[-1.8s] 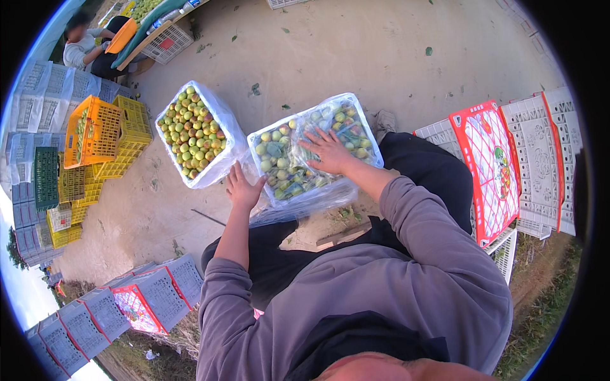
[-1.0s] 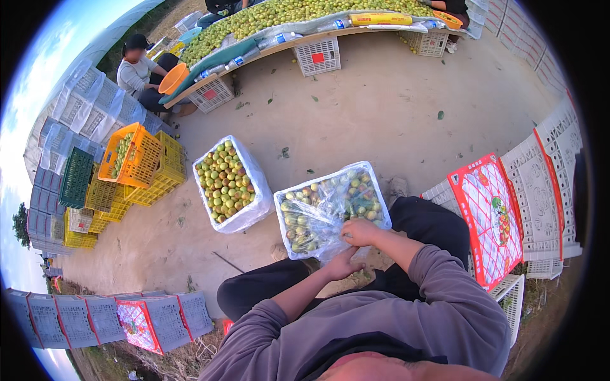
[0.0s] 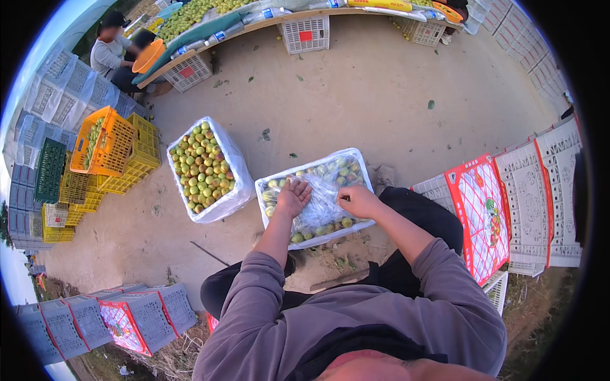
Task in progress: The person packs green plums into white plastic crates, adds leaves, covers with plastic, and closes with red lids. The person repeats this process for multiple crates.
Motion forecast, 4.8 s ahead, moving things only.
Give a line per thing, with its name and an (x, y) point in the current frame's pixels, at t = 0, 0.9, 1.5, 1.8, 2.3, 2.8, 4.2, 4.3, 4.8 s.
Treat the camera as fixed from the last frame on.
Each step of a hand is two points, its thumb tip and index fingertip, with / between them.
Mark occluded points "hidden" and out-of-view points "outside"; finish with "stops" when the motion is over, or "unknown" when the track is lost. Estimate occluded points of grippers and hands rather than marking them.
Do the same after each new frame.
left hand: (288, 180)/(300, 180) (266, 220)/(272, 221) (251, 184)/(250, 180) (246, 206)/(242, 202) (247, 237)/(248, 232) (250, 239)/(251, 235) (293, 226)/(288, 203) (301, 222)/(297, 204) (301, 197)/(295, 197)
right hand: (342, 203)/(340, 197) (363, 202)/(362, 206) (353, 156)/(353, 153) (364, 176)/(365, 167) (379, 180)/(378, 180) (379, 187)/(379, 187) (355, 207)/(330, 179) (349, 205)/(326, 184) (338, 174)/(338, 167)

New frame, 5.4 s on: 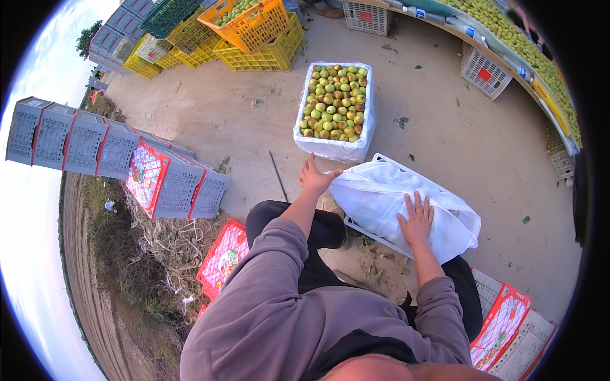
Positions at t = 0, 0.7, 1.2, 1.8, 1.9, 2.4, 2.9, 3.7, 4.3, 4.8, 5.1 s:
white fabric liner: (404, 208) (412, 212) (392, 209) (394, 211) (394, 212) (386, 221) (394, 231) (394, 231) hidden hidden hidden
red lattice crate lid: (226, 257) (226, 257) (226, 257) (226, 257) (226, 264) (218, 258) (195, 171) (428, 204) (409, 214) stops
left hand: (341, 174)/(318, 156) (410, 230)/(413, 202) (417, 229)/(419, 202) (253, 201)/(249, 191) (251, 250)/(241, 241) (233, 276)/(226, 265) (194, 235)/(190, 210) (414, 249)/(428, 242) (398, 168)/(399, 152) (399, 171)/(394, 169) (400, 172)/(396, 169)
right hand: (400, 216)/(407, 195) (437, 248)/(439, 241) (423, 222)/(428, 205) (414, 226)/(419, 208) (419, 224)/(423, 205) (440, 225)/(445, 206) (425, 241)/(424, 233) (459, 239)/(462, 238) (443, 200)/(451, 185) (442, 196)/(446, 198) (444, 197)/(448, 199)

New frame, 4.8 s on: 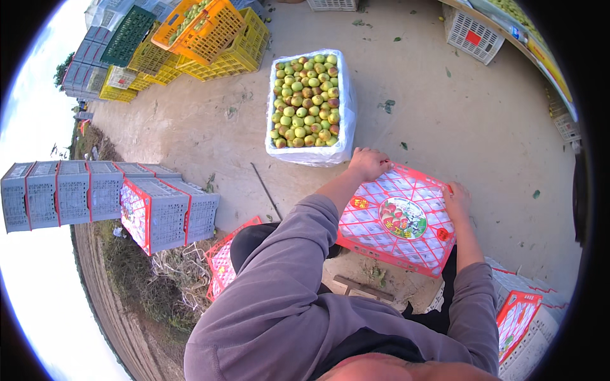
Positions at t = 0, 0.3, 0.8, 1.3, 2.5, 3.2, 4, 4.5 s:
red lattice crate lid: (401, 218) (405, 219) (405, 215) (403, 211) (401, 218) (392, 215) (388, 205) (385, 206)
left hand: (390, 165)/(386, 162) (391, 167)/(387, 161) (359, 164)/(356, 162) (354, 166)/(352, 167) (443, 184)/(439, 176) (440, 176)/(428, 174) (389, 236)/(400, 213) (394, 244)/(407, 222)
right hand: (443, 186)/(449, 186) (446, 186)/(451, 186) (460, 185)/(460, 179) (463, 203)/(461, 204) (458, 209)/(456, 211) (450, 200)/(447, 205) (436, 229)/(430, 243) (440, 230)/(433, 243)

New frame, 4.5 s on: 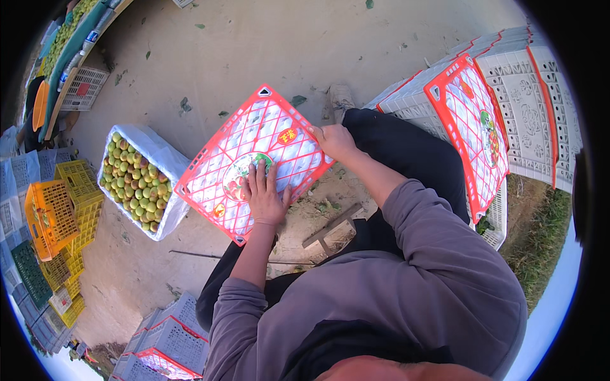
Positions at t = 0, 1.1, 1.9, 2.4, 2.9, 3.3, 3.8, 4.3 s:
red lattice crate lid: (252, 171) (258, 161) (249, 146) (265, 153) (262, 159) (265, 164) (268, 166) (279, 171)
left hand: (290, 185)/(275, 161) (300, 183)/(287, 165) (261, 190)/(272, 194) (276, 198)/(281, 203) (273, 213)/(278, 219) (212, 145)/(206, 148) (218, 143)/(217, 148) (225, 133)/(227, 141)
right hand: (311, 127)/(324, 139) (330, 134)/(337, 138) (311, 149)/(316, 153) (322, 164)/(323, 166) (271, 222)/(273, 221) (229, 131)/(234, 123) (217, 137)/(229, 137) (234, 134)/(243, 134)

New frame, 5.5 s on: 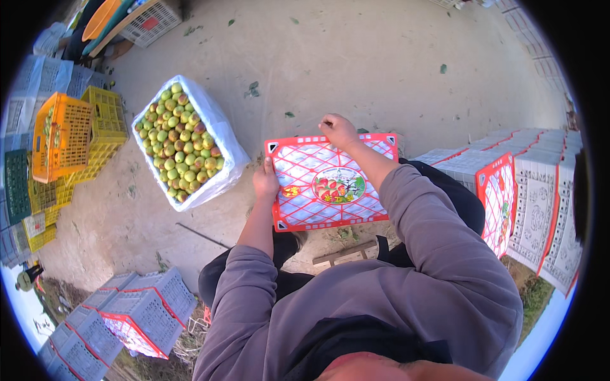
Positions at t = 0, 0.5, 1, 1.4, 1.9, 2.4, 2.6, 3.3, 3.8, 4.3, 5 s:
white plastic crate of green plums: (335, 185) (343, 186) (337, 187) (330, 188) (317, 191) (433, 202) (539, 224) (521, 233) (518, 225) stops
red lattice crate lid: (336, 184) (335, 184) (329, 186) (325, 187) (311, 191) (434, 208) (552, 227) (537, 235) stops
white plastic crate of green plums: (183, 143) (183, 143) (183, 143) (183, 143) (183, 143) (183, 143) (183, 143) (183, 143) (183, 143) (184, 140) (221, 161)
left hand: (267, 157)/(271, 166) (258, 163)/(258, 168) (256, 167)/(256, 174) (251, 172)/(253, 177) (239, 182)/(243, 183) (179, 139)/(180, 114) unknown
right hand: (323, 125)/(327, 126) (383, 155)/(387, 161) (377, 154)/(382, 157) (373, 156)/(379, 158) (363, 156)/(368, 154) (532, 195)/(514, 177) unknown

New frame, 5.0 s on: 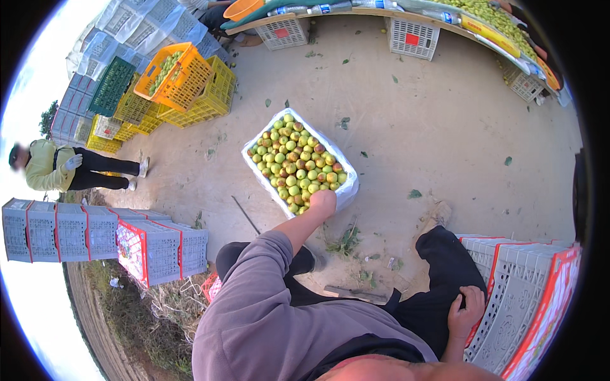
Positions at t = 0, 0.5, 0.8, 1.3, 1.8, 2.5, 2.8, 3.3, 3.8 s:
white plastic crate of green plums: (297, 164) (350, 205) (353, 208) stops
bunch of green leafy sprigs: hidden hidden hidden hidden (440, 368) outside hidden (459, 330) (358, 218)
left hand: (328, 203)/(329, 203) (409, 229)/(400, 224) (354, 200)/(352, 192) (257, 208)/(255, 209) (259, 214)/(256, 217) (266, 200)/(264, 206) (259, 197)/(261, 204) (265, 220)/(268, 215) (328, 232)/(334, 204)
right hand: (461, 296)/(464, 291) (460, 304)/(462, 301) (438, 340)/(441, 336) (434, 367)/(441, 371) (426, 362)/(431, 358) outside unknown

